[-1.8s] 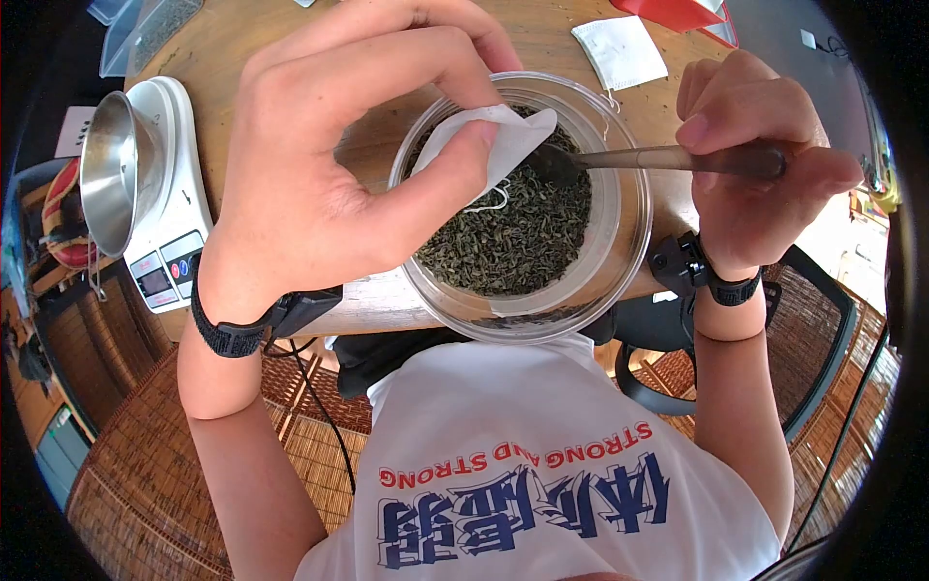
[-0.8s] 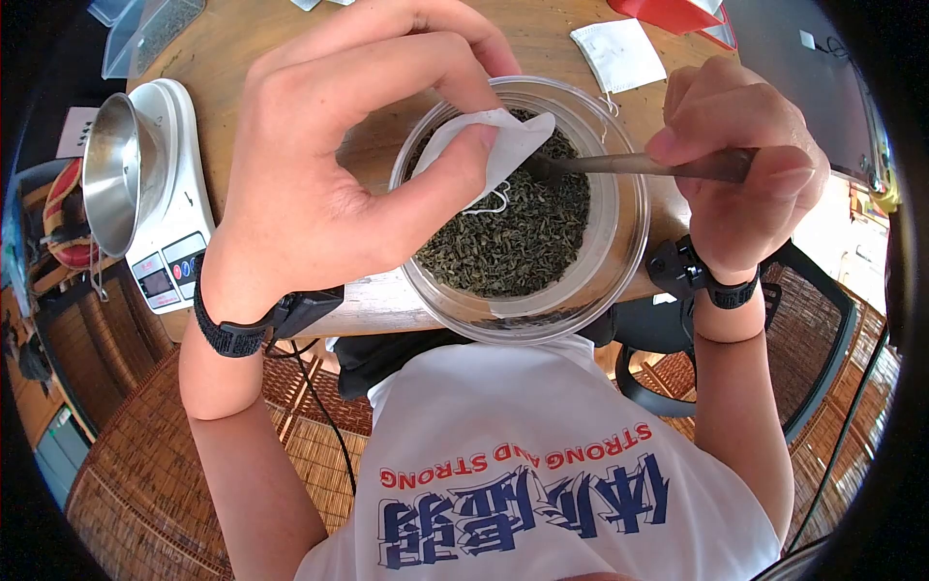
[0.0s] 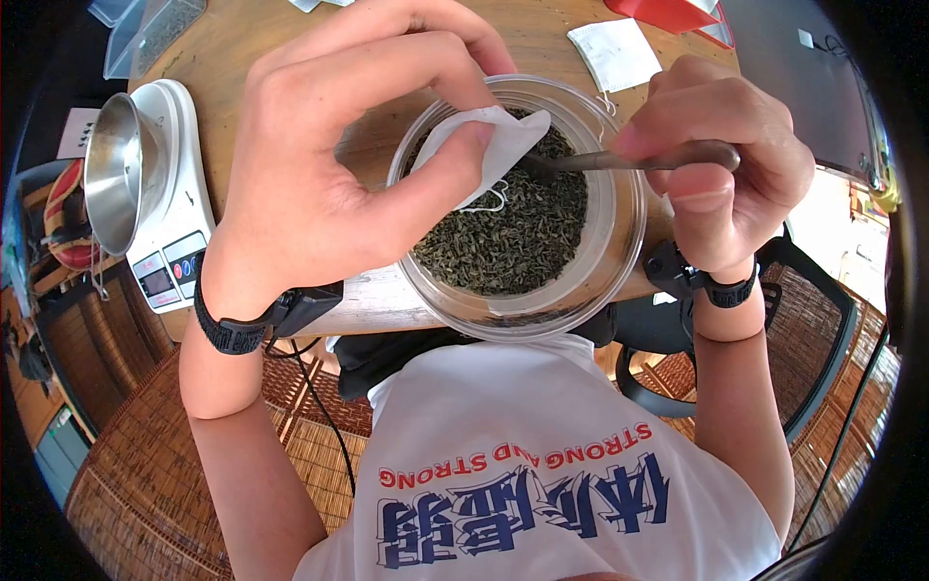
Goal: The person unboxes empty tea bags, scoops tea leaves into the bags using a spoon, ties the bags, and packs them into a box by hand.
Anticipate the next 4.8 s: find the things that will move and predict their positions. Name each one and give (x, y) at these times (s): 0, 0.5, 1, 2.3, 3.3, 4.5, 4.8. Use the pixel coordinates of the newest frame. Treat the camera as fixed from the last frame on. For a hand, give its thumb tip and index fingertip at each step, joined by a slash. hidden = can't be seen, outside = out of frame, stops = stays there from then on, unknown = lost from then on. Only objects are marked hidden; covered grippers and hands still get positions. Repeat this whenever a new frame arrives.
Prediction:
metal spoon: (610, 160) (620, 165) (652, 196) (607, 199) (594, 158) (586, 226) (585, 226)
right hand: (702, 234)/(637, 126) (737, 210)/(658, 130) (828, 247)/(725, 159) (648, 248)/(642, 168) (646, 149)/(635, 133) (634, 318)/(617, 213) (628, 317)/(616, 218)

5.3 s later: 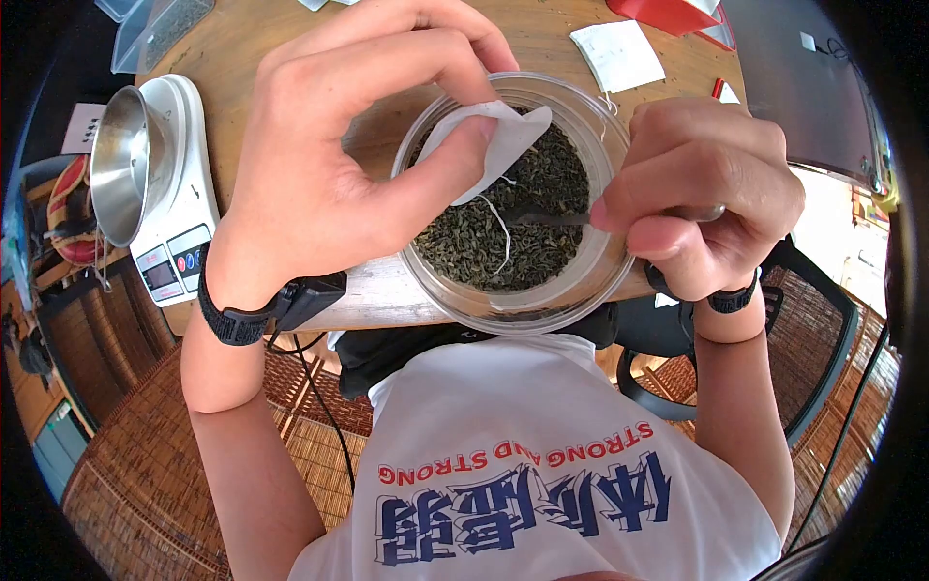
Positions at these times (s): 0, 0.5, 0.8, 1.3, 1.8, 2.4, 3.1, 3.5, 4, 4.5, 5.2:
empty white tea bag: (495, 141) (496, 141) (496, 141) (496, 142) (496, 142) (497, 143) (497, 142) (497, 142) (493, 143) (484, 154) (482, 159)
metal spoon: (581, 219) (582, 220) (582, 220) (585, 226) (629, 245) (611, 239) (613, 198) (616, 195) (615, 194) (630, 148) (590, 120)
right hand: (619, 295)/(615, 207) (620, 290)/(614, 209) (619, 290)/(614, 208) (630, 286)/(619, 208) (798, 273)/(700, 200) (721, 261)/(663, 191) (706, 188)/(655, 152) (722, 196)/(662, 145) (721, 189)/(660, 143) (672, 120)/(658, 119) (620, 43)/(587, 91)

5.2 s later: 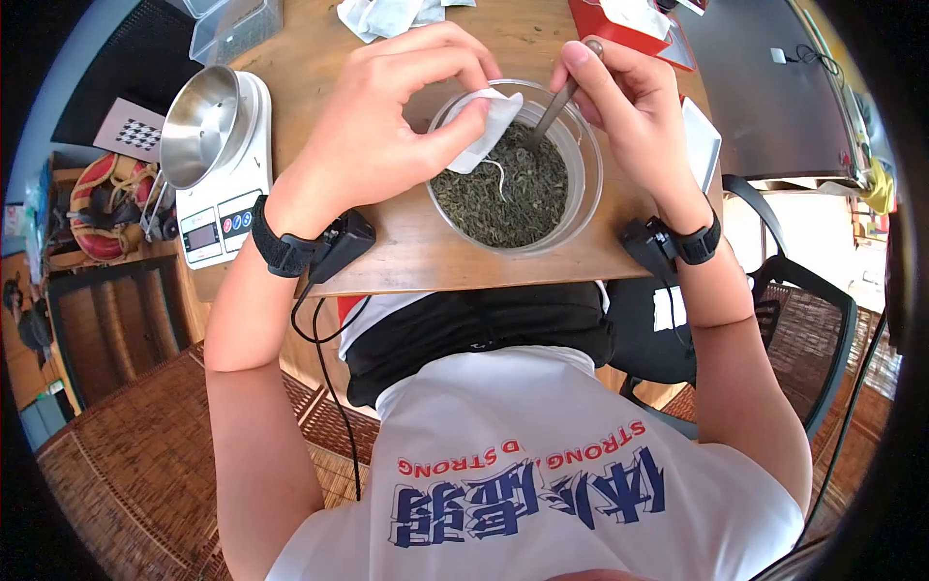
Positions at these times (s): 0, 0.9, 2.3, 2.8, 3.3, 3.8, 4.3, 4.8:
empty white tea bag: (486, 128) (489, 119) (485, 116) (483, 121) (482, 126) (481, 131) (491, 113) (535, 83)
metal spoon: (556, 105) (580, 121) (590, 140) (589, 141) (590, 143) (570, 120) (553, 117) (559, 109)
right hand: (566, 52)/(554, 89) (645, 47)/(610, 76) (661, 64)/(617, 92) (657, 64)/(614, 94) (656, 65)/(618, 99) (607, 71)/(597, 93) (546, 88)/(548, 80) (552, 107)/(563, 72)

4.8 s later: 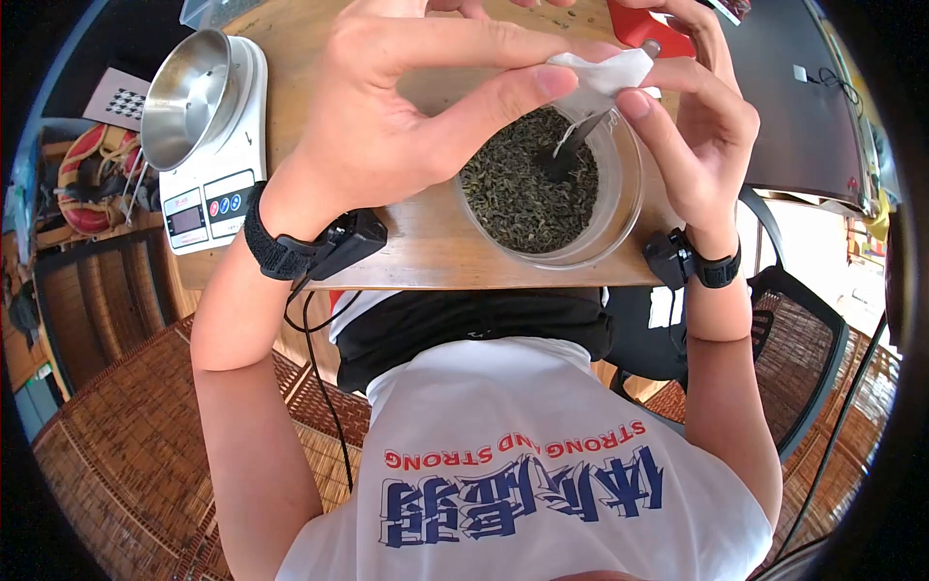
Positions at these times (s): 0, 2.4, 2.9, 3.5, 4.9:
empty white tea bag: (595, 81) (584, 76) (703, 19) (727, 12) (765, 58)
right hand: (606, 110)/(621, 72) (602, 116)/(608, 98) (711, 44)/(705, 45) (723, 35)/(715, 28) (768, 76)/(756, 74)

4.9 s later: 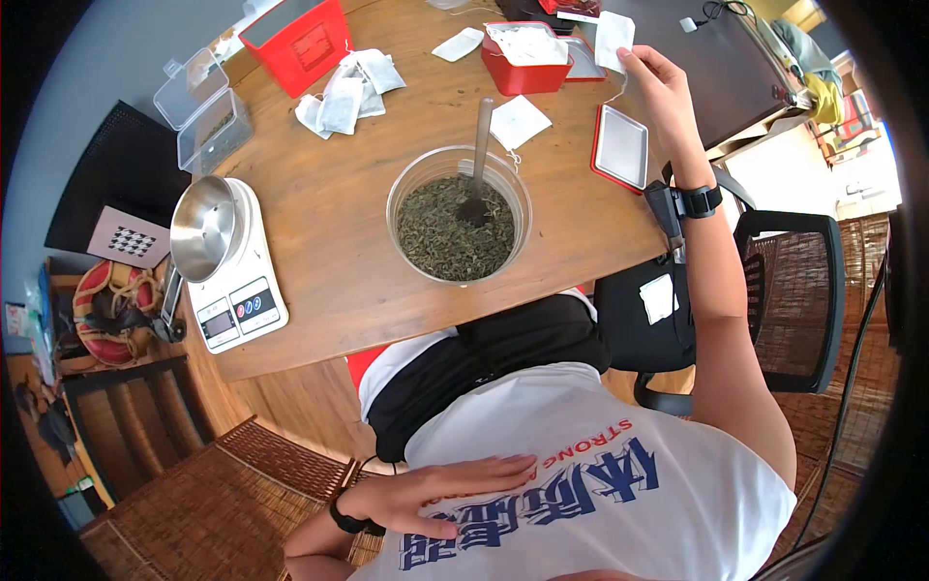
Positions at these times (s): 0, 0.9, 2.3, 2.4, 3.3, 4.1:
empty white tea bag: (614, 39) (607, 46) (603, 66) (604, 67) (611, 79) (578, 41)
left hand: (458, 532)/(520, 470) (444, 518)/(474, 497) (497, 510)/(550, 474) (492, 508)/(546, 473) (504, 494)/(537, 474) (438, 500)/(486, 459)
right hand: (622, 53)/(615, 57) (615, 59)/(609, 62) (613, 75)/(609, 80) (615, 76)/(611, 81) (622, 87)/(618, 90) (596, 50)/(592, 50)

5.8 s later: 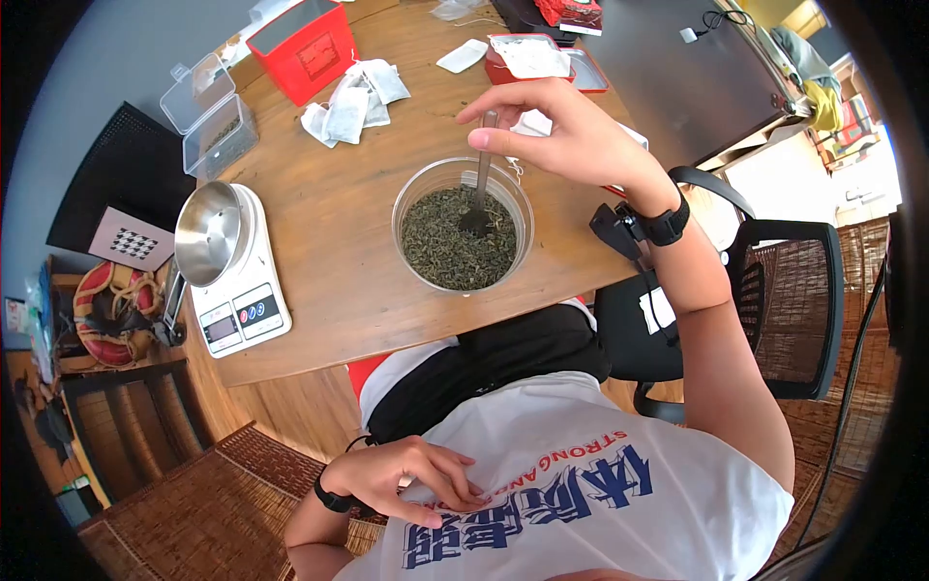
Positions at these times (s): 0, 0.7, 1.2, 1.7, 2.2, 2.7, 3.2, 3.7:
metal spoon: (482, 174) (488, 164) (481, 176) (474, 165) (475, 166) (474, 168) (472, 166) (470, 157)
filled white tea bag: (345, 115) (345, 115) (345, 115) (345, 115) (345, 115) (356, 110) (370, 121) (420, 116)
left hand: (435, 527)/(464, 514) (448, 477)/(472, 463) (468, 292)/(423, 245) (470, 292)/(427, 247) (426, 266)/(390, 181) (365, 126)/(350, 101) (362, 144)/(359, 134) (392, 139)/(396, 127)
right hand: (478, 144)/(473, 128) (477, 128)/(479, 135) (479, 136)/(485, 138) (473, 117)/(477, 140) (463, 130)/(472, 146) (458, 142)/(460, 143) (458, 145)/(459, 145) (526, 65)/(450, 101)

